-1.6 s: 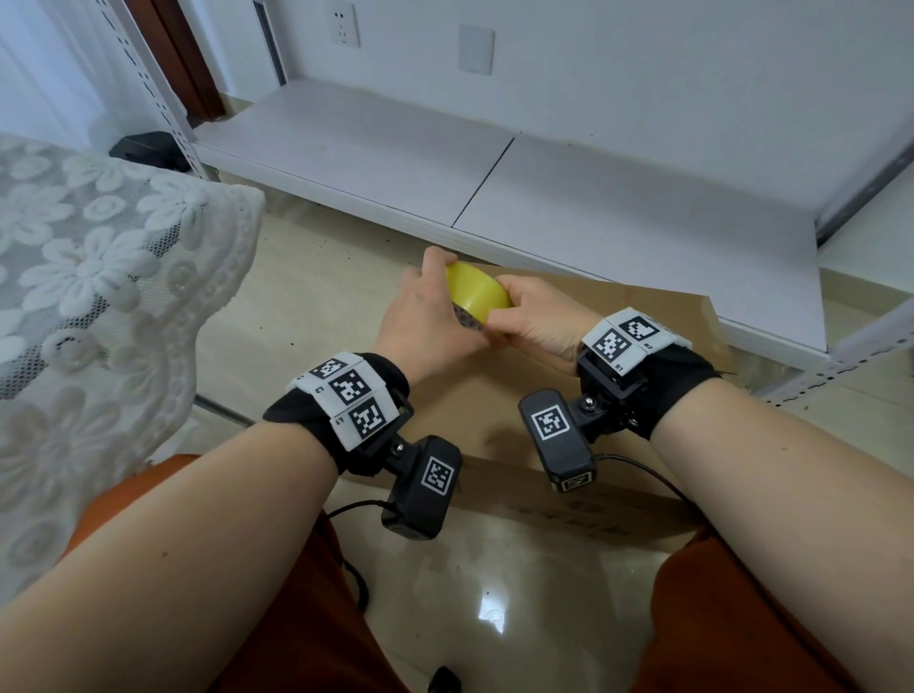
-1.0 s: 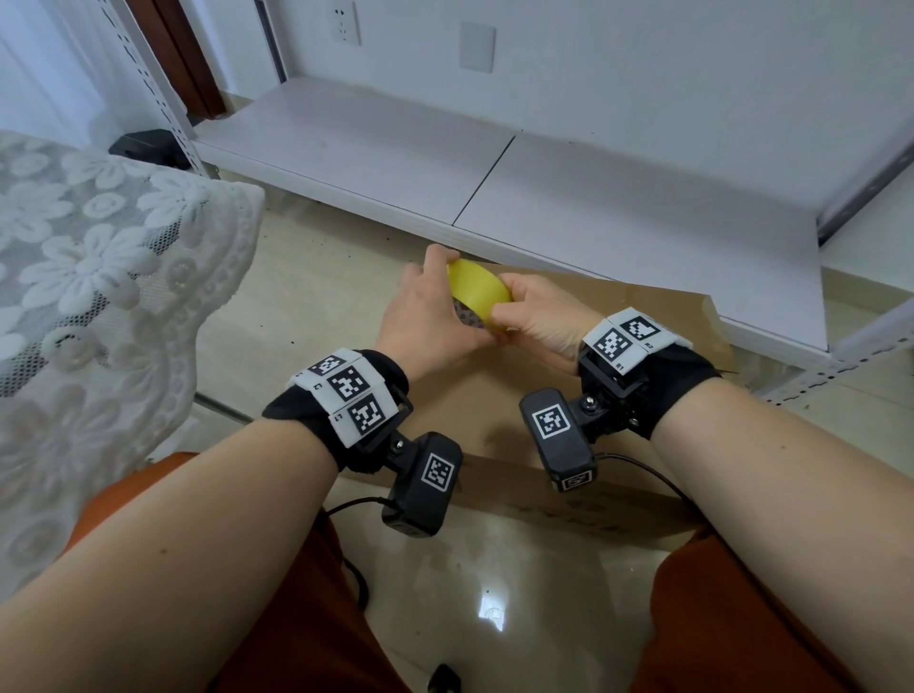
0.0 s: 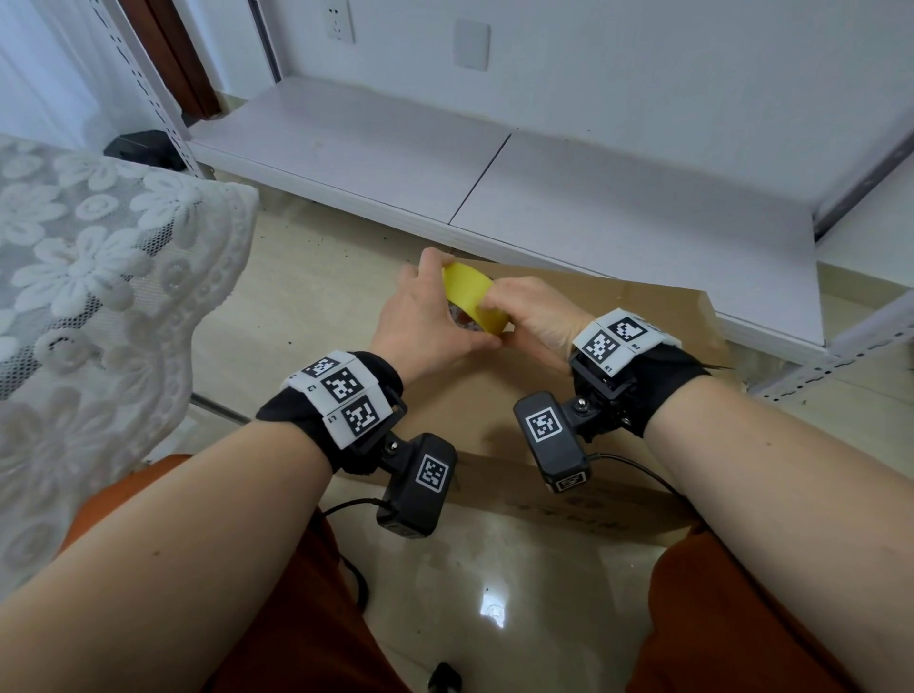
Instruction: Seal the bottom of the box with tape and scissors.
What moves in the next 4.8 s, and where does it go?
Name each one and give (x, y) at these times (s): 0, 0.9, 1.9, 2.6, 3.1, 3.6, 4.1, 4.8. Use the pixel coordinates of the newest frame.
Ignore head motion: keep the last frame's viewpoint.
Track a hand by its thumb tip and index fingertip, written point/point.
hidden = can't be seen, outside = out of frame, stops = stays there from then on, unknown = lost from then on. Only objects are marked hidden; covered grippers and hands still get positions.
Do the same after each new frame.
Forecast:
left hand: (503, 341)/(454, 263) (499, 348)/(455, 267) (486, 349)/(460, 258) (490, 354)/(466, 260) (492, 338)/(452, 262) (505, 357)/(471, 270) (501, 346)/(466, 257) (496, 356)/(466, 262)
right hand: (478, 311)/(472, 310) (456, 323)/(463, 324) (438, 325)/(458, 328) (454, 314)/(463, 324) (457, 306)/(469, 314) (472, 317)/(473, 326) (491, 314)/(470, 308) (487, 328)/(466, 307)

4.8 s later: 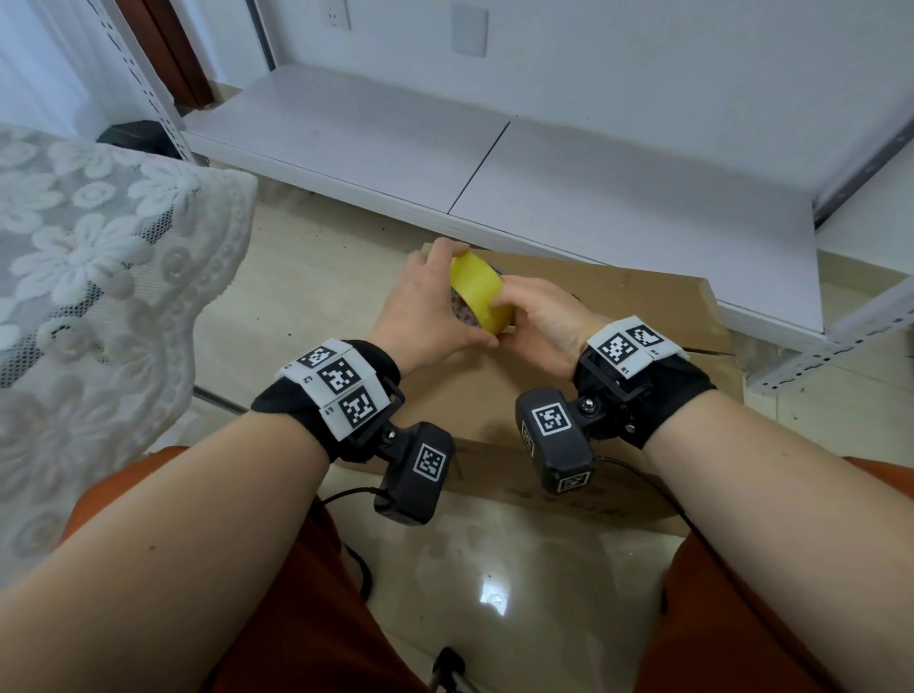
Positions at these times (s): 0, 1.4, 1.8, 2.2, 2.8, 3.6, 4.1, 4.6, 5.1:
yellow tape roll: (480, 291) (485, 313) (486, 312) (488, 311) (494, 343) (466, 310) (466, 300) (462, 300) (456, 299)
left hand: (498, 344)/(467, 249) (495, 363)/(482, 273) (493, 364)/(484, 275) (496, 361)/(486, 272) (517, 362)/(485, 336) (491, 332)/(454, 314) (495, 320)/(455, 305) (494, 317)/(453, 308) (489, 309)/(455, 301)
right hand: (489, 315)/(468, 294) (478, 339)/(467, 329) (479, 331)/(465, 327) (481, 319)/(469, 328) (497, 305)/(502, 296) (479, 320)/(487, 317) (495, 287)/(495, 291) (485, 293)/(487, 303) (478, 295)/(474, 295)

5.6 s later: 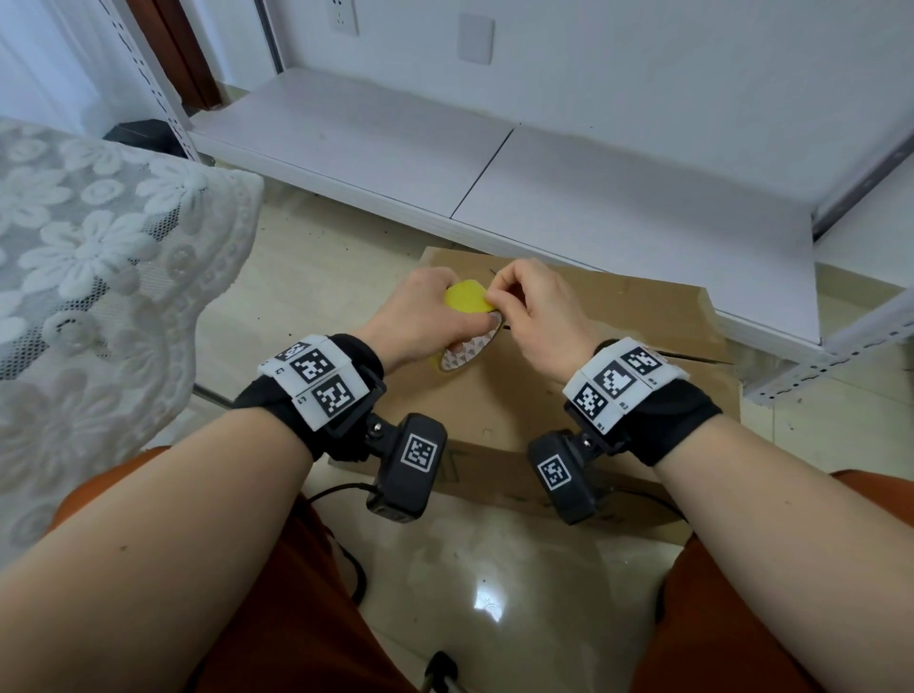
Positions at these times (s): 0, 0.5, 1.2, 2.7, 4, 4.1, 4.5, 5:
yellow tape roll: (468, 319) (467, 319) (469, 326) (486, 329) (466, 328) (467, 341) (478, 339) (491, 331)
left hand: (494, 320)/(471, 311) (498, 321)/(470, 312) (504, 319)/(470, 310) (512, 328)/(480, 316) (484, 333)/(482, 313) (474, 317)/(475, 306) (467, 255)/(476, 287) (465, 258)/(471, 271)
right hand: (492, 290)/(493, 300) (484, 296)/(489, 301) (493, 262)/(489, 285) (525, 267)/(536, 277) (508, 263)/(496, 288) (506, 263)/(495, 283) (507, 275)/(510, 280) (464, 315)/(471, 338)

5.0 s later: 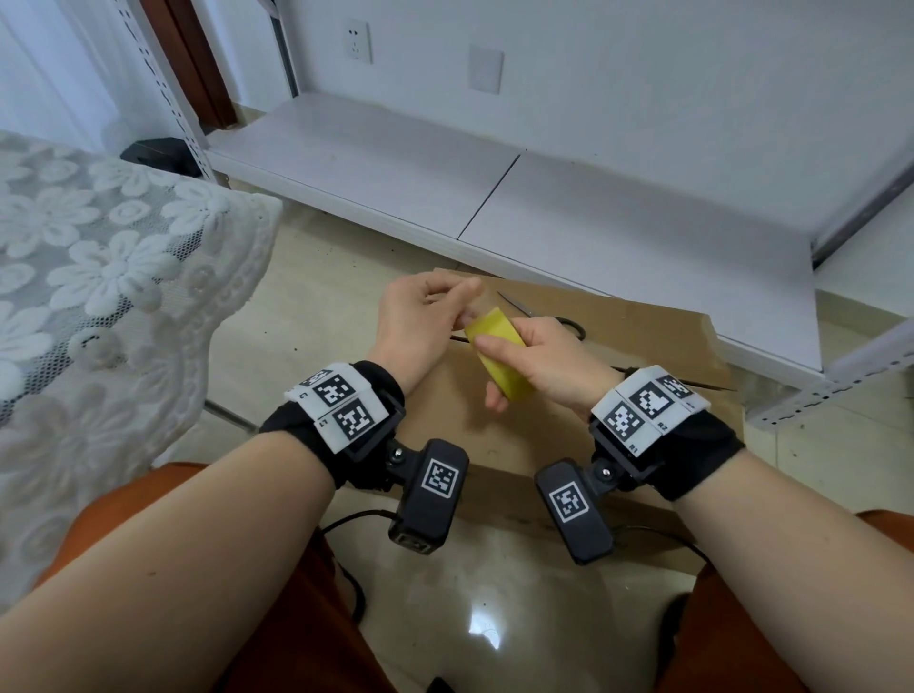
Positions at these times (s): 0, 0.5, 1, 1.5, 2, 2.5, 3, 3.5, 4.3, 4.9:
yellow tape roll: (500, 354) (506, 348) (516, 348) (490, 313) (476, 327) (458, 324) (465, 326) (467, 325) (466, 325) (458, 325)
left hand: (476, 282)/(481, 296) (481, 299)/(485, 299) (481, 289)/(487, 286) (417, 272)/(427, 279) (411, 314)/(417, 315) (393, 325)/(398, 325) (391, 331)/(401, 328) (381, 333)/(394, 329) (386, 340)/(395, 339) (388, 350)/(400, 359)
right hand: (473, 338)/(480, 360) (482, 329)/(489, 352) (485, 315)/(492, 346) (464, 317)/(503, 334) (442, 314)/(492, 325) (455, 343)/(476, 319) (484, 333)/(485, 319) (487, 331)/(484, 319) (479, 324)/(476, 318) (463, 340)/(473, 324)

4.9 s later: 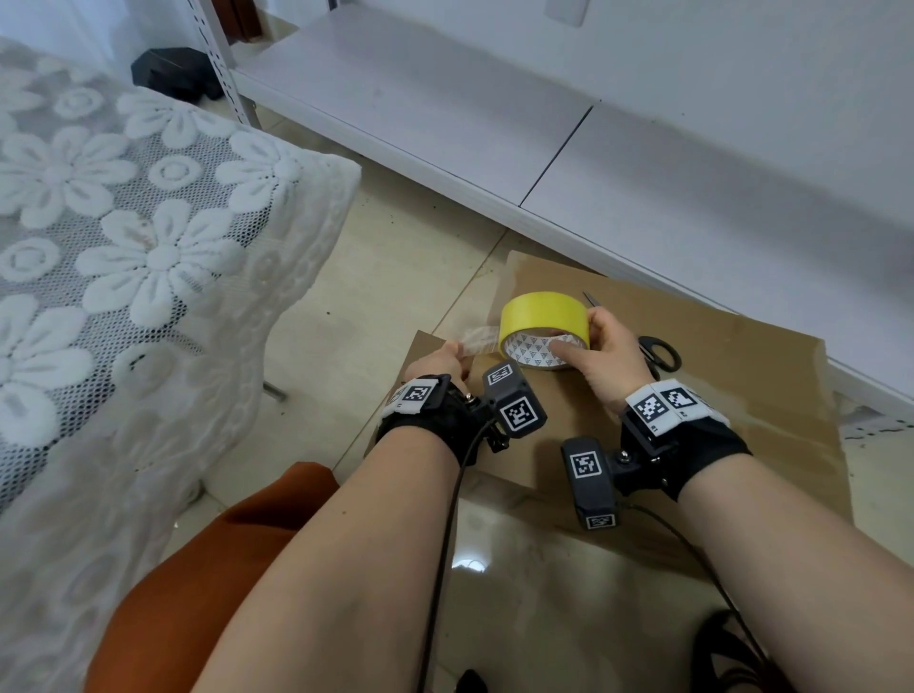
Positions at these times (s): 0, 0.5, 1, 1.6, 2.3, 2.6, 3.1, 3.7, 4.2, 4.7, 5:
yellow tape roll: (544, 329) (546, 329) (546, 330) (546, 331) (549, 332) (555, 334) (568, 338) (591, 345) (587, 344) (588, 340) (574, 338)
left hand: (448, 340)/(459, 350) (473, 346)/(459, 372) (461, 364)/(450, 376) (483, 331)/(500, 340) (499, 333)/(494, 331) (501, 333)/(492, 337) (503, 333)/(488, 342) (507, 335)/(480, 340) (514, 362)/(518, 338) (567, 417)/(535, 333) (590, 431)/(535, 345)
right hand: (547, 346)/(562, 329) (550, 351)/(558, 333) (550, 350)/(557, 332) (552, 347)/(556, 331) (570, 332)/(576, 330) (581, 340)/(584, 332) (602, 347)/(596, 332) (628, 356)/(624, 332) (630, 350)/(630, 337) (611, 354)/(622, 346) (597, 352)/(616, 348)

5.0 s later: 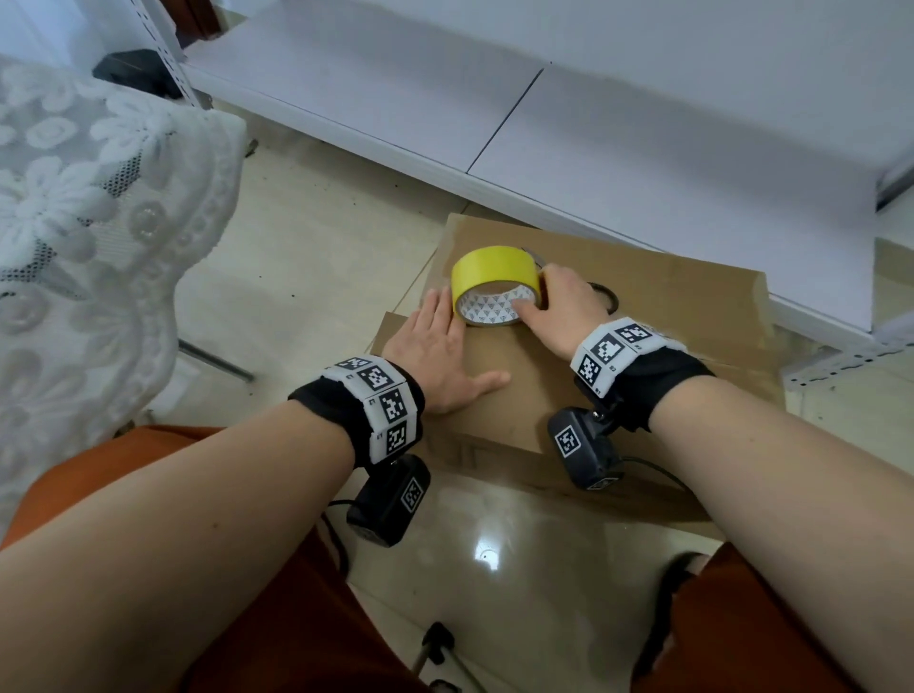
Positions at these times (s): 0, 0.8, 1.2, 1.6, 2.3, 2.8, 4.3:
yellow tape roll: (496, 284) (494, 285) (502, 285) (516, 287) (541, 292) (560, 295) (553, 295)
left hand: (510, 371)/(460, 296) (511, 384)/(462, 300) (514, 384)/(462, 299) (515, 384)/(466, 292) (517, 384)/(466, 295) (517, 384)/(468, 294) (561, 391)/(516, 302)
right hand: (517, 296)/(538, 292) (523, 285)/(527, 274) (533, 287)/(534, 283) (551, 291)/(554, 287) (576, 298)/(582, 288) (603, 300)/(602, 283) (574, 300)/(596, 299)

